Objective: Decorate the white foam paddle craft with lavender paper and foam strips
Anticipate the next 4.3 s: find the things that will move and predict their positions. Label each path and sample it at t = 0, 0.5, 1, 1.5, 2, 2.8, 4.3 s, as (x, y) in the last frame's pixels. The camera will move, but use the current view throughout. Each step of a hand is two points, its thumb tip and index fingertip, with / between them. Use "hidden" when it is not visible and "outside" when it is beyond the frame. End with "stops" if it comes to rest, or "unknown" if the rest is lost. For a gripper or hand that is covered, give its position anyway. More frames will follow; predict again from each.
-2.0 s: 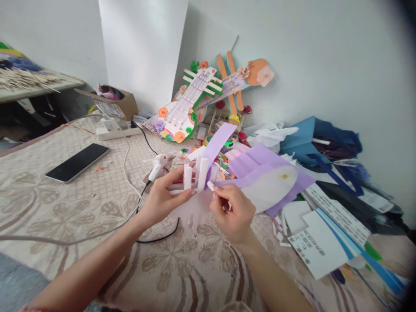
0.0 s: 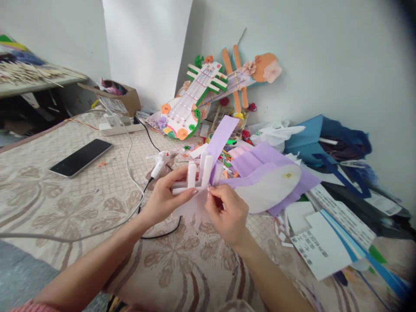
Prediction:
left hand: (197, 192)/(196, 169) (197, 192)/(196, 168) (198, 192)/(196, 169) (191, 195)/(197, 165) (193, 198)/(197, 167) stops

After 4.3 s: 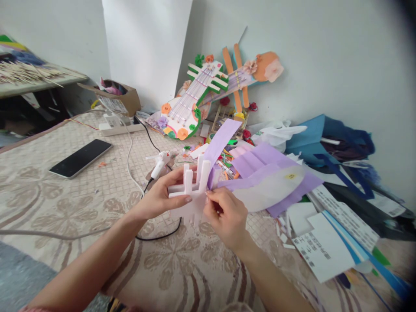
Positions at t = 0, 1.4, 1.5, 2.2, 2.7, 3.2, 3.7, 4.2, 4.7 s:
white foam paddle craft with lavender paper trim: (242, 194) (240, 194) (241, 195) (239, 194) (239, 194) (239, 194) (239, 193) (239, 193) (239, 185)
right hand: (211, 197)/(206, 202) (211, 198)/(205, 203) (211, 198)/(205, 204) (210, 199)/(205, 206) (210, 198)/(204, 203) (210, 198)/(205, 202) (210, 198)/(208, 196) (205, 200)/(207, 196) (221, 195)/(218, 196)

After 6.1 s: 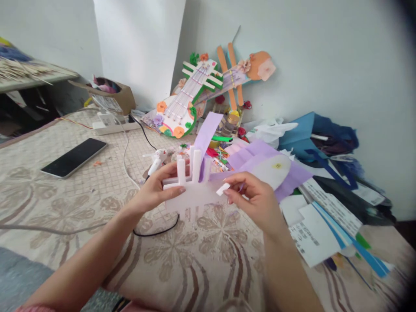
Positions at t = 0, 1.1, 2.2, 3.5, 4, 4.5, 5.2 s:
white foam paddle craft with lavender paper trim: (231, 181) (195, 145) (197, 147) (198, 147) (198, 149) (195, 145) (199, 151)
short white foam piece: (223, 189) (224, 169) hidden hidden hidden hidden hidden
left hand: (186, 189)/(190, 164) (156, 158)/(147, 134) (159, 160)/(148, 134) (160, 160)/(151, 137) (161, 160)/(153, 137) (157, 158)/(148, 135) (163, 161)/(157, 140)
right hand: (226, 191)/(225, 184) (226, 173)/(223, 166) (238, 166)/(237, 169) (227, 185)/(223, 185) (229, 182)/(226, 183) (201, 172)/(199, 166) (222, 178)/(227, 180)

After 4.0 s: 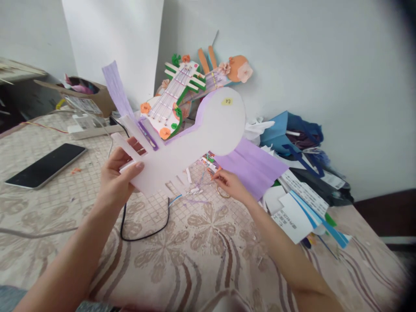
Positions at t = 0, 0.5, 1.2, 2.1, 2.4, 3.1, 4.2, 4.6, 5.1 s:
white foam paddle craft with lavender paper trim: (183, 149) (180, 146) (185, 151) (207, 167) (207, 168) (207, 169) (208, 173) (208, 172) (212, 175)
long white foam strip: hidden hidden (212, 167) (199, 179) (195, 181) (195, 182) (190, 190) (197, 186) (195, 185)
left hand: (146, 162)/(136, 140) (142, 160)/(131, 138) (149, 163)/(141, 142) (174, 182)/(173, 160) (175, 184)/(173, 160) (176, 184)/(174, 162) (172, 183)/(171, 159) (171, 182)/(170, 159) (174, 187)/(174, 160)
right hand: (216, 179)/(214, 181) (190, 172)/(188, 166) (209, 176)/(214, 177) (199, 182)/(193, 176) (194, 185)/(188, 178) (194, 184)/(187, 179) (189, 196)/(180, 187) (194, 189)/(189, 182) (193, 188)/(188, 181)

